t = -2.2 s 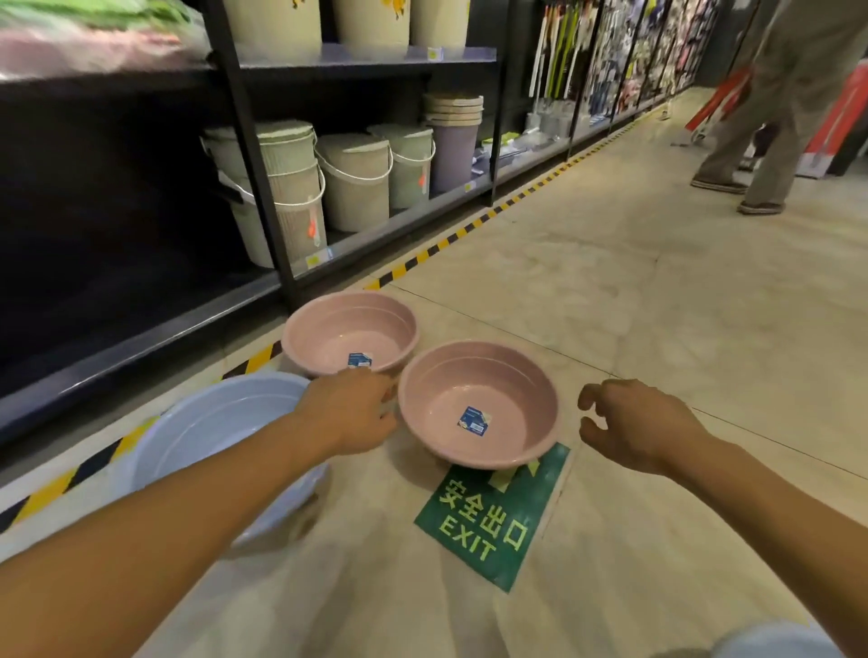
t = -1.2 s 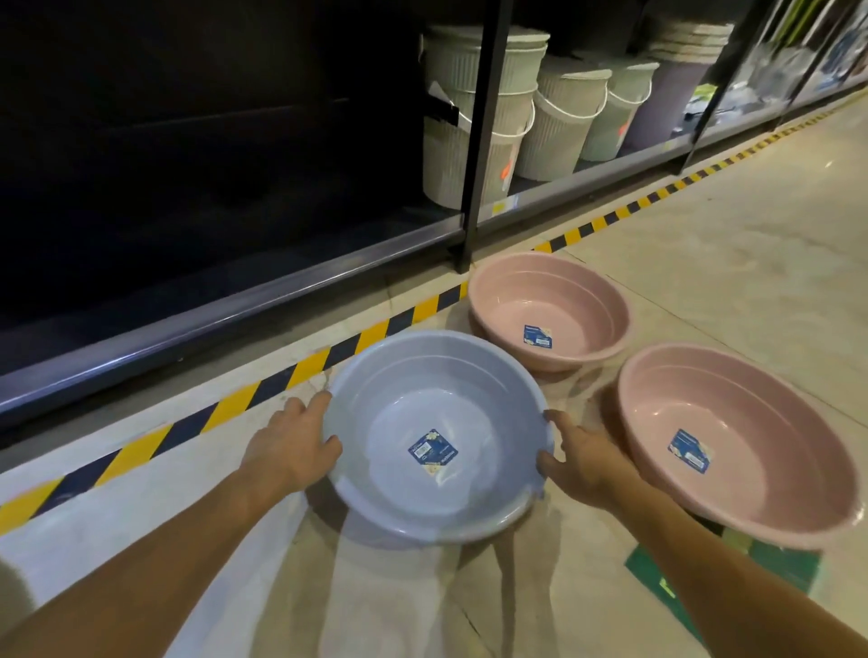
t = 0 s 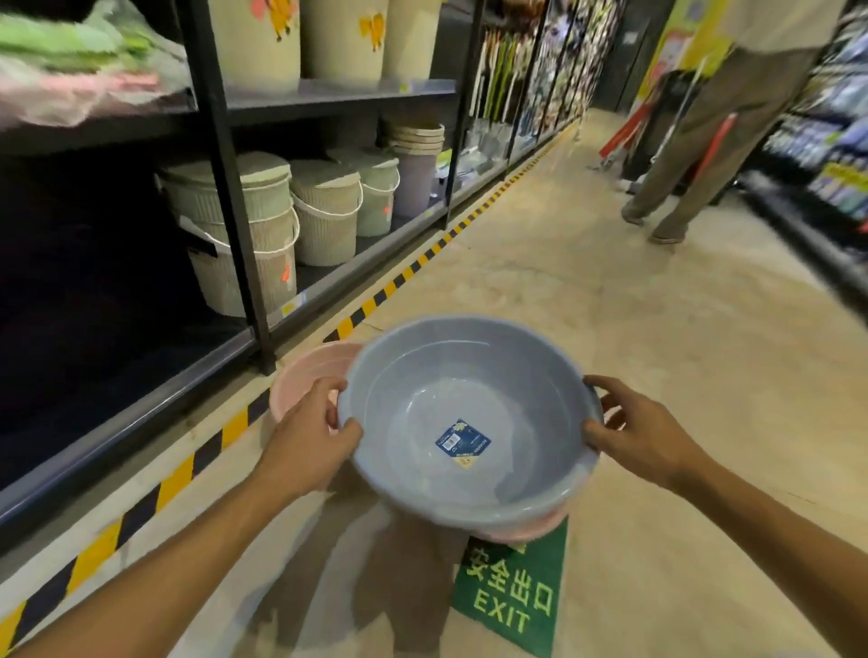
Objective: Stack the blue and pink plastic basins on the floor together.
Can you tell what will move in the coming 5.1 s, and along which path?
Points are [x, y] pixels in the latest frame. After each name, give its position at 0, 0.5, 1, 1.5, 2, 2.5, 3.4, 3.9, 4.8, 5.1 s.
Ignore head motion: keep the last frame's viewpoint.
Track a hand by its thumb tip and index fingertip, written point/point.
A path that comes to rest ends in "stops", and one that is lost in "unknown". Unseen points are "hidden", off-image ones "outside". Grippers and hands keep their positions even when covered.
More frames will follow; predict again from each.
blue plastic basin: [468, 421] [492, 453] [491, 486] [497, 481] [497, 481] [497, 481] [497, 481] [497, 481] hidden hidden
pink plastic basin: [309, 377] [309, 377] [309, 377] [309, 377] [309, 377] [353, 394] [401, 363] [512, 409] [497, 467] [496, 466]
left hand: [363, 416]/[357, 383] [423, 438]/[416, 408] [429, 464]/[425, 435] [381, 439]/[375, 423] [265, 398]/[255, 378] [290, 391]/[279, 384] [314, 361]/[315, 332] [416, 387]/[420, 357] [433, 448]/[423, 422] [435, 441]/[426, 415]
right hand: [581, 426]/[581, 380] [573, 450]/[581, 421] [558, 481]/[569, 456] [550, 449]/[555, 427] [446, 369]/[444, 348] [409, 368]/[408, 356] [478, 340]/[470, 314] [606, 399]/[596, 365] [567, 464]/[571, 437] [564, 462]/[569, 440]

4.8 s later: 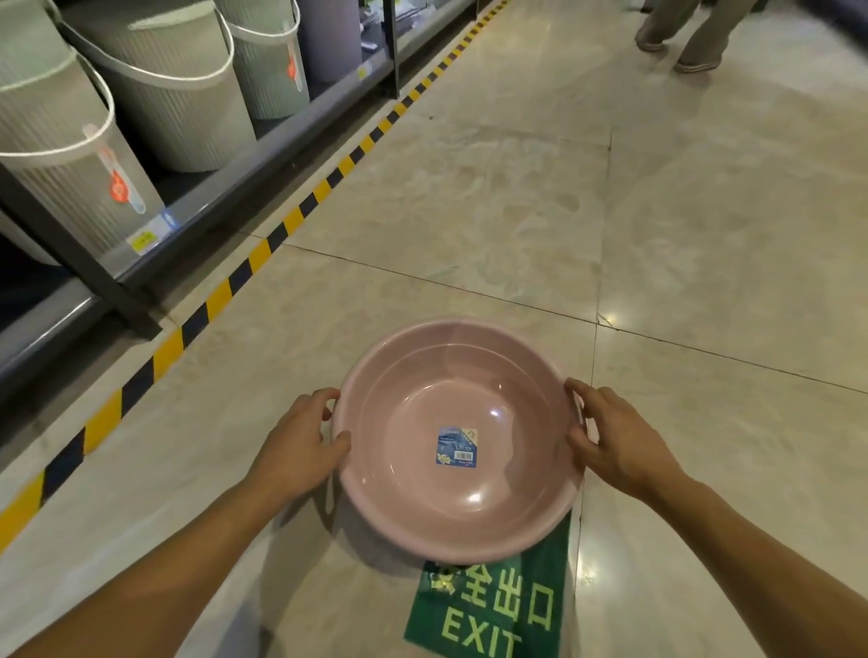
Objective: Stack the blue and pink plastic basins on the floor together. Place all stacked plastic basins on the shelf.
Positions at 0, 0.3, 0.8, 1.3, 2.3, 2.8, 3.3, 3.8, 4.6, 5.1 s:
pink plastic basin: [458, 440] [456, 440] [458, 440] [635, 469] outside outside outside outside outside hidden
left hand: [357, 427]/[343, 388] [358, 417]/[344, 377] [366, 437]/[352, 383] [454, 411]/[451, 335] outside outside outside outside outside unknown
right hand: [565, 420]/[570, 376] [561, 419]/[568, 380] [559, 442]/[558, 391] outside/[852, 408] outside outside outside outside outside unknown

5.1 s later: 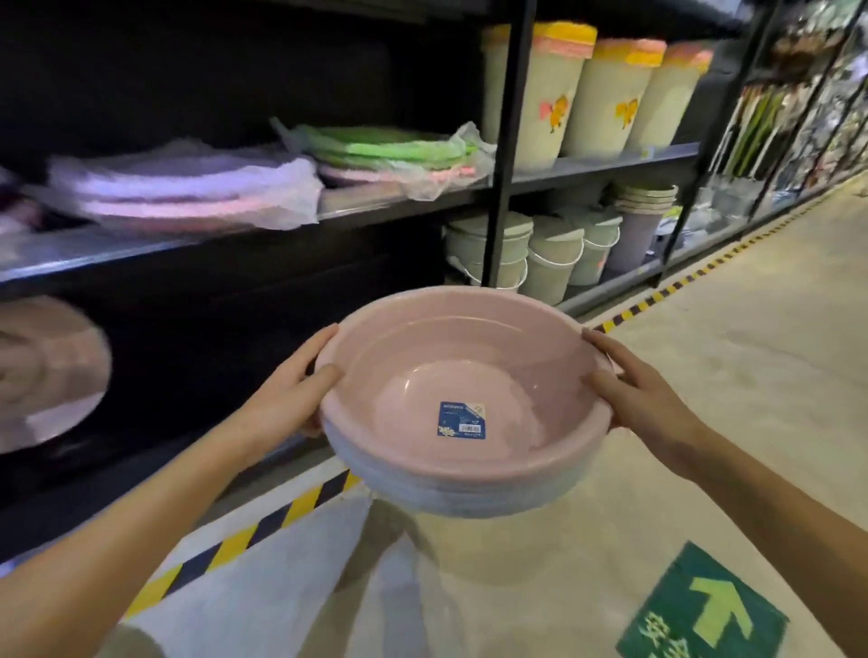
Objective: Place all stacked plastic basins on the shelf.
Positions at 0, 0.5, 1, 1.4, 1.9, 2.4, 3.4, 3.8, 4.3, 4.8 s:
pink plastic basin: [464, 384] [225, 403] outside outside outside outside outside outside outside outside
blue plastic basin: [464, 498] [266, 516] outside outside outside outside hidden hidden outside outside
left hand: [345, 363]/[352, 321] [41, 434]/[47, 378] outside outside outside outside outside outside outside outside
right hand: [588, 377]/[583, 332] [349, 351]/[340, 308] [30, 443]/[3, 395] outside outside outside outside outside [4, 649]/outside outside

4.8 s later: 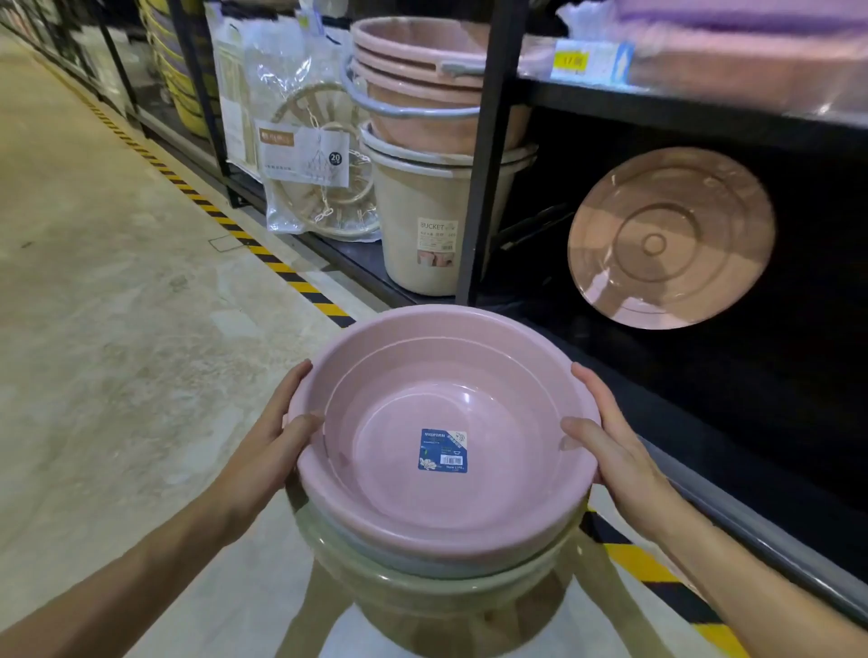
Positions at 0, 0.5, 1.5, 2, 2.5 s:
pink plastic basin: [445, 431] [606, 368] outside outside outside
blue plastic basin: [441, 567] [590, 527] outside outside outside
light green plastic basin: [437, 594] hidden outside outside outside
left hand: [323, 409]/[315, 352] [440, 311]/[449, 250] outside outside outside
right hand: [561, 419]/[571, 361] [780, 376]/[799, 312] outside outside outside

